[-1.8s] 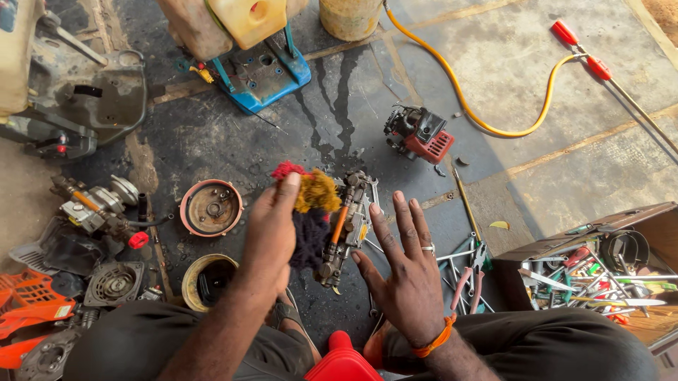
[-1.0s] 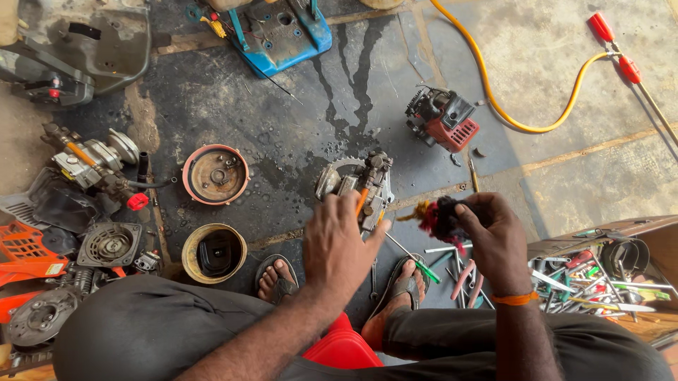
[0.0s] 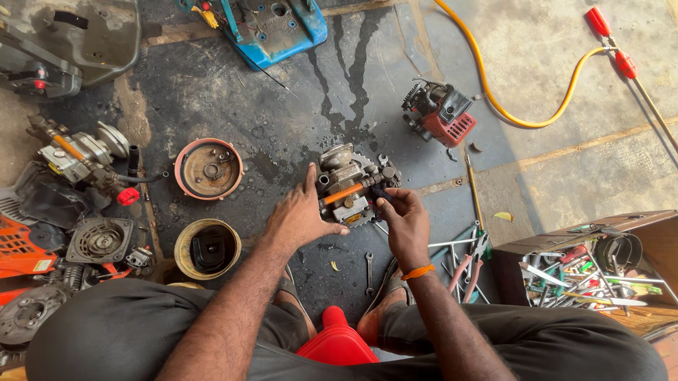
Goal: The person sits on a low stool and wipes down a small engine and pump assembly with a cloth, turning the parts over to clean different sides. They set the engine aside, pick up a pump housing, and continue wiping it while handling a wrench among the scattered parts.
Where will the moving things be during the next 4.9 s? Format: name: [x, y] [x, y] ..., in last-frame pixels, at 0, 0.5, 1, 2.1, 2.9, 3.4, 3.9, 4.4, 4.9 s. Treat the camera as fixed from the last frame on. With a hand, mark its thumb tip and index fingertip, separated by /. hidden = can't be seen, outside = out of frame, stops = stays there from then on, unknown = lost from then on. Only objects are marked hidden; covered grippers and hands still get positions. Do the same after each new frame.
dark blue, red and yellow rag: [382, 197] [390, 196] [384, 196] [392, 194] [385, 188] [385, 189] [383, 187] [409, 183] [387, 193]
left hand: [348, 234]/[306, 163] [348, 233]/[314, 163] [349, 237]/[316, 165] [351, 234]/[317, 168] [354, 230]/[319, 167] [352, 231]/[319, 167] [348, 230]/[317, 167] [357, 230]/[324, 168] [350, 236]/[320, 172]
right hand: [379, 199]/[385, 191] [387, 226]/[379, 197] [379, 225]/[373, 196] [385, 223]/[391, 194] [371, 224]/[383, 190] [372, 222]/[383, 191] [373, 183]/[385, 187] [411, 174]/[417, 175] [384, 192]/[387, 193]

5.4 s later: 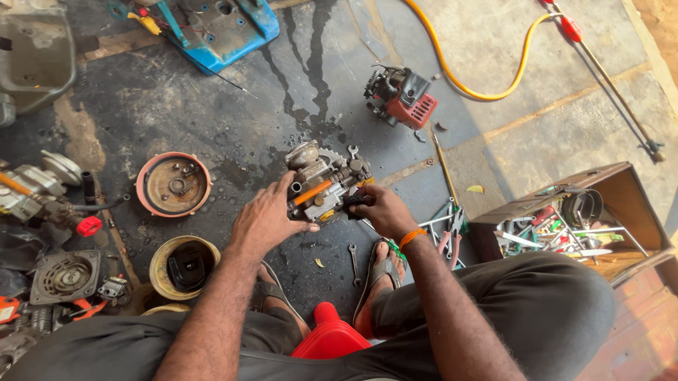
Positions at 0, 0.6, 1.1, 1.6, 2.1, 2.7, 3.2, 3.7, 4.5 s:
metal pump assembly with orange tube: [319, 184] [314, 190] [310, 189] [309, 186] [306, 190] [308, 186] [308, 189] [308, 188] [314, 186]
dark blue, red and yellow rag: [360, 197] [367, 189] [369, 209] [361, 209] [368, 199] [364, 191] [363, 203] [360, 187] [357, 188]
left hand: [318, 234]/[285, 169] [337, 171]/[300, 143] [345, 166]/[317, 138] [336, 158]/[317, 133] [333, 162]/[316, 137] [342, 160]/[320, 137] [341, 161]/[319, 138] [336, 155]/[320, 137] [341, 158]/[325, 141]
right hand: [353, 208]/[357, 197] [375, 178]/[370, 164] [370, 206]/[374, 197] [370, 199]/[373, 195] [368, 197]/[372, 189] [360, 175]/[358, 172] [364, 186]/[364, 178] [365, 187]/[360, 177] [357, 189]/[356, 185]

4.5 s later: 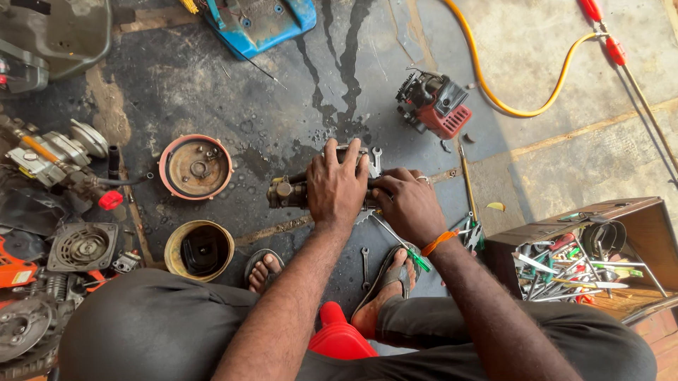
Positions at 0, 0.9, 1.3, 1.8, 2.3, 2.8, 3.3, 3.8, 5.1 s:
dark blue, red and yellow rag: [377, 193] [388, 194] [379, 199] [405, 172] [388, 186] [385, 184] [416, 200] [398, 198] [377, 223]
right hand: [377, 194]/[377, 190] [394, 192]/[386, 184] [376, 183]/[368, 179] [433, 163]/[426, 157] [385, 185]/[390, 185] [394, 184]/[395, 177] [432, 200]/[433, 198] [387, 215]/[393, 203] [381, 230]/[382, 228]

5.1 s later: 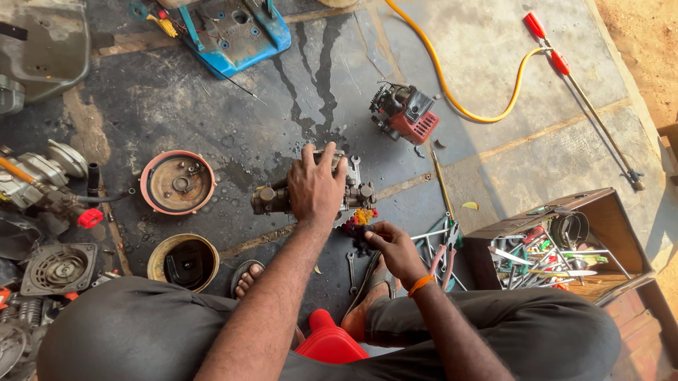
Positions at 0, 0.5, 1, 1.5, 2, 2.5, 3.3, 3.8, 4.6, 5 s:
metal pump assembly with orange tube: [316, 190] [317, 189] [315, 191] [313, 194] [312, 197] [313, 201] [312, 210] [315, 205] [323, 187] [323, 187]
dark blue, red and yellow rag: [360, 228] [354, 205] [352, 209] [360, 214] [360, 216] [360, 216] [351, 253] [351, 244] [352, 232] [358, 260]
left hand: [346, 159]/[329, 142] [340, 156]/[306, 139] [337, 160]/[299, 145] [332, 166]/[296, 151] [331, 170]/[295, 154] [329, 175]/[294, 160] [318, 184]/[287, 171] [305, 158]/[295, 166] [354, 190]/[405, 199] [389, 217]/[384, 211]
right hand: [365, 234]/[365, 233] [341, 211]/[347, 202] [338, 213]/[341, 207] [332, 223]/[332, 208] [337, 240]/[335, 216] [342, 254]/[339, 224] [358, 255]/[348, 255] [356, 242]/[354, 235] [375, 208]/[373, 210] [373, 221]/[376, 190]

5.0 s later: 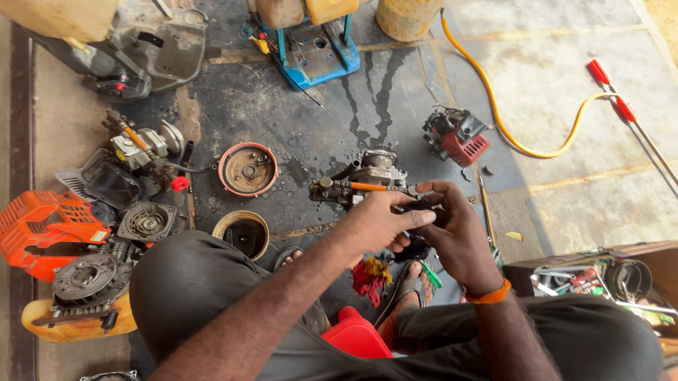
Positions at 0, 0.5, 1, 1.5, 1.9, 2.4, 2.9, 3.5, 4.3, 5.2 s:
dark blue, red and yellow rag: [394, 254] [385, 195] [424, 229] [387, 217] [378, 207] [392, 204] [382, 215] [387, 223] [382, 218] [384, 227]
left hand: [429, 215]/[425, 215] [346, 147]/[347, 154] [418, 234]/[414, 210] [367, 178]/[372, 168] [330, 155]/[337, 153] [346, 199]/[350, 194] [336, 214]/[332, 210] [350, 208]/[342, 219] [342, 219]/[338, 236] [343, 224]/[344, 235]
right hand: [413, 219]/[419, 192] [412, 234]/[413, 230] [438, 231]/[422, 220] [387, 245]/[376, 247] [420, 247]/[405, 256] [416, 201]/[425, 202] [394, 226]/[394, 208] [392, 220]/[403, 214] [385, 209]/[393, 202] [394, 218]/[393, 212]

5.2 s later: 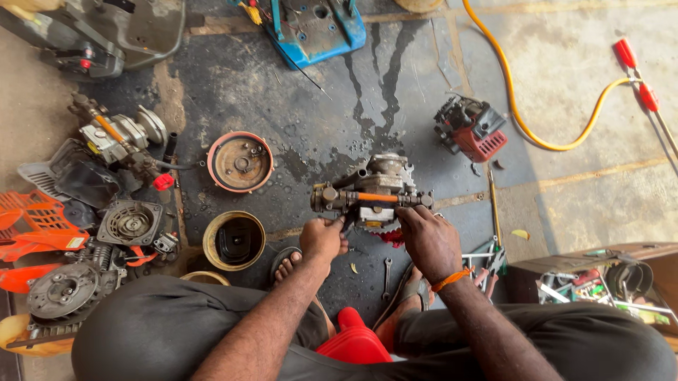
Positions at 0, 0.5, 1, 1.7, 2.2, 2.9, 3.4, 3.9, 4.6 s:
dark blue, red and yellow rag: [388, 226] [389, 223] [393, 238] [393, 229] [386, 226] [383, 210] [407, 242] [393, 253] [404, 274]
left hand: [343, 220]/[345, 231] [342, 221]/[343, 229] [350, 217]/[352, 228] [351, 217]/[353, 224] [334, 224]/[338, 230] [331, 222]/[336, 228] [339, 215]/[343, 226] [402, 268]/[398, 273] [394, 284]/[385, 276]
right hand: [399, 220]/[399, 212] [400, 220]/[400, 209] [400, 237]/[402, 240] [405, 229]/[409, 224] [401, 219]/[401, 206] [407, 217]/[411, 213] [419, 272]/[414, 268] [406, 273]/[408, 270] [400, 294]/[390, 264]

